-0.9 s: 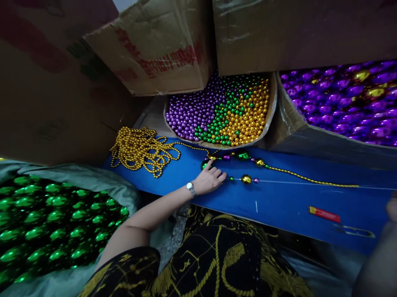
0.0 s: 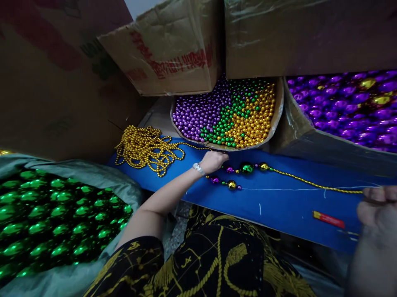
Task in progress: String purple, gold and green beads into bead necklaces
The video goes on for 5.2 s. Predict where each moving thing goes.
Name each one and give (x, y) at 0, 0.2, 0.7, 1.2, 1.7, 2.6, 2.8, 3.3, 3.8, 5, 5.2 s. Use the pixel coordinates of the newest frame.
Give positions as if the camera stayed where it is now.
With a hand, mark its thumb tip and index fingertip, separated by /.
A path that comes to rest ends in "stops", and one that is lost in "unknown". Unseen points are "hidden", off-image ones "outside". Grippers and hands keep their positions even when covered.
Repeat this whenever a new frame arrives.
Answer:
long beading needle: hidden hidden hidden hidden hidden hidden hidden hidden (313, 156) (238, 178) (237, 178)
large green bead: hidden hidden hidden hidden hidden hidden hidden hidden (92, 175) (212, 170) (212, 171)
left hand: (223, 159)/(224, 159) (215, 156)/(215, 157) (230, 161)/(231, 163) (67, 90)/(76, 91) (197, 158)/(198, 159) (235, 187)/(235, 189) (226, 189)/(225, 181) (117, 220)/(112, 220) (104, 173)/(103, 167) (213, 176)/(213, 158) (213, 178)/(215, 160)

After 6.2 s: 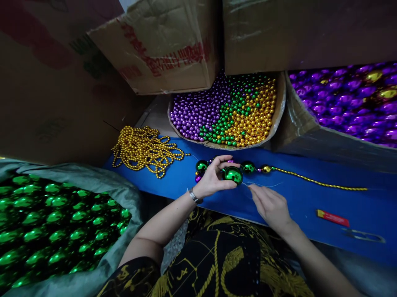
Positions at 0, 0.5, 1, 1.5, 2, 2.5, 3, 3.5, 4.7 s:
long beading needle: (246, 185) (245, 165) (266, 157) (261, 158) (269, 188) (278, 173) (288, 154) (268, 157) (269, 165)
large green bead: (233, 176) (260, 178) (277, 171) (274, 171) (263, 183) (272, 191) stops
small gold bead: hidden hidden hidden (256, 147) (260, 174) hidden hidden hidden hidden
medium purple bead: hidden hidden hidden hidden hidden hidden hidden (258, 136) (261, 146)
left hand: (235, 183)/(231, 158) (251, 132)/(254, 131) (264, 128)/(266, 126) (255, 147)/(256, 143) (263, 172)/(261, 172) (332, 136)/(325, 144) (348, 106)/(343, 98) (254, 126)/(263, 131) (263, 142)/(262, 140)
right hand: (255, 192)/(249, 187) (271, 189)/(265, 185) (285, 186)/(280, 183) (283, 185)/(279, 182) (270, 191)/(266, 186) (294, 179)/(284, 174) (299, 179)/(288, 172) (285, 180)/(278, 173) (282, 182)/(276, 175)

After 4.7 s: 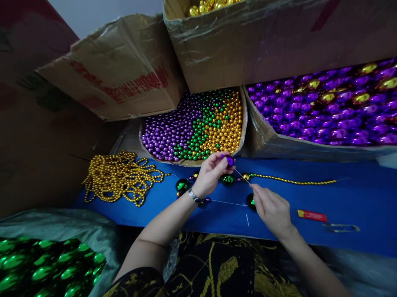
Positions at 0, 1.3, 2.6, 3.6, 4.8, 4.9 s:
long beading needle: (243, 177) (239, 167) (238, 169) (271, 162) (273, 162) (279, 161)
medium purple bead: (228, 162) (248, 178) (248, 179) (283, 177) (281, 179) (286, 179)
small green bead: hidden hidden (226, 154) (277, 169) (277, 169) (283, 169)
left hand: (227, 158)/(230, 154) (219, 149)/(222, 145) (227, 153)/(228, 152) (319, 89)/(325, 80) (300, 105)/(302, 99) (310, 98)/(312, 87)
right hand: (255, 192)/(250, 185) (258, 190)/(253, 185) (258, 192)/(252, 185) (292, 187)/(283, 184) (286, 189)/(277, 183) (290, 191)/(281, 184)

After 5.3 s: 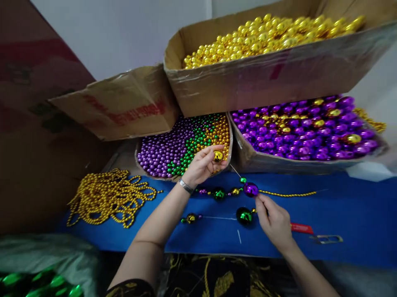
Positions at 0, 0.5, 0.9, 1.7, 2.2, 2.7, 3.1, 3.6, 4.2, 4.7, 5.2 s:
long beading needle: (236, 172) (221, 181) (220, 181) (219, 189) (222, 179) (224, 176) (223, 173) (227, 171) (216, 175) (206, 178) (204, 181)
medium purple bead: (251, 190) (236, 195) (235, 195) (230, 198) (232, 204) (235, 203) (235, 202) (237, 198) (231, 201) (225, 202) (225, 203)
small green bead: (243, 181) (227, 186) (226, 186) (221, 191) (229, 198) (232, 195) (231, 193) (234, 189) (226, 192) (218, 193) (217, 194)
medium gold bead: (218, 156) (207, 171) (204, 172) (208, 185) (226, 189) (227, 185) (227, 182) (230, 179) (220, 183) (211, 185) (209, 188)
left hand: (215, 152)/(222, 147) (210, 175)/(208, 164) (210, 177)/(206, 165) (211, 189)/(207, 173) (154, 205)/(152, 184) unknown
right hand: (257, 201)/(253, 199) (244, 206)/(240, 201) (243, 207)/(238, 202) (238, 207)/(235, 203) (231, 212)/(231, 212) (235, 212)/(235, 211) (234, 212)/(233, 211) (237, 208)/(237, 207) (233, 210)/(232, 209) (231, 211)/(228, 210) (231, 213)/(229, 212)

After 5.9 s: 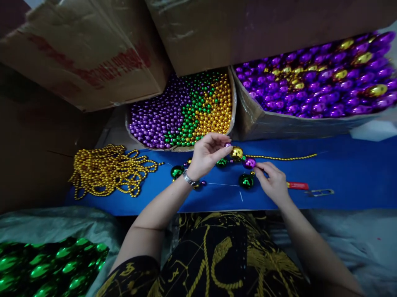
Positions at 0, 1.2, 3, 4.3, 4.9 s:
long beading needle: hidden (275, 138) hidden (219, 167) (222, 169)
medium purple bead: (249, 163) (252, 181) (226, 174) stops
small green bead: (244, 158) hidden (230, 171) (230, 171) hidden
medium gold bead: (237, 153) (259, 170) (239, 170) stops
large green bead: hidden hidden hidden (192, 151) (205, 159)
left hand: (232, 149)/(228, 140) (260, 169)/(255, 146) unknown
right hand: (255, 169)/(251, 167) (268, 160)/(259, 158) (248, 171)/(241, 165) (236, 181)/(228, 174) (233, 178)/(227, 174)

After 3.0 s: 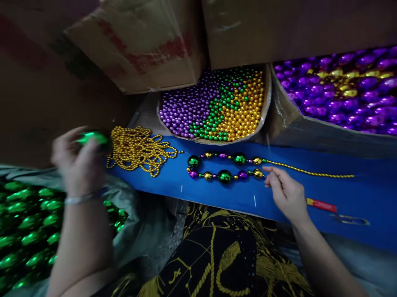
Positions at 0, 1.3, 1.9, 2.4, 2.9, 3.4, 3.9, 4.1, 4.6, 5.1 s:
long beading needle: hidden (238, 166) (241, 169) (242, 168) (244, 169) (240, 151) (248, 149) (251, 148) (246, 151) hidden
large green bead: hidden (215, 145) (227, 155) (228, 155) (232, 157) (252, 164) (259, 163) (262, 163) (256, 164) (276, 180)
small gold bead: hidden hidden hidden hidden hidden hidden hidden hidden (241, 138) (274, 173)
right hand: (271, 176)/(263, 168) (254, 183)/(246, 175) (252, 180)/(245, 174) (252, 180)/(246, 174) (254, 180)/(249, 174) (260, 178)/(255, 177) (267, 177)/(262, 175) (270, 177)/(264, 176) (267, 178)/(261, 175) (284, 185)/(279, 185)

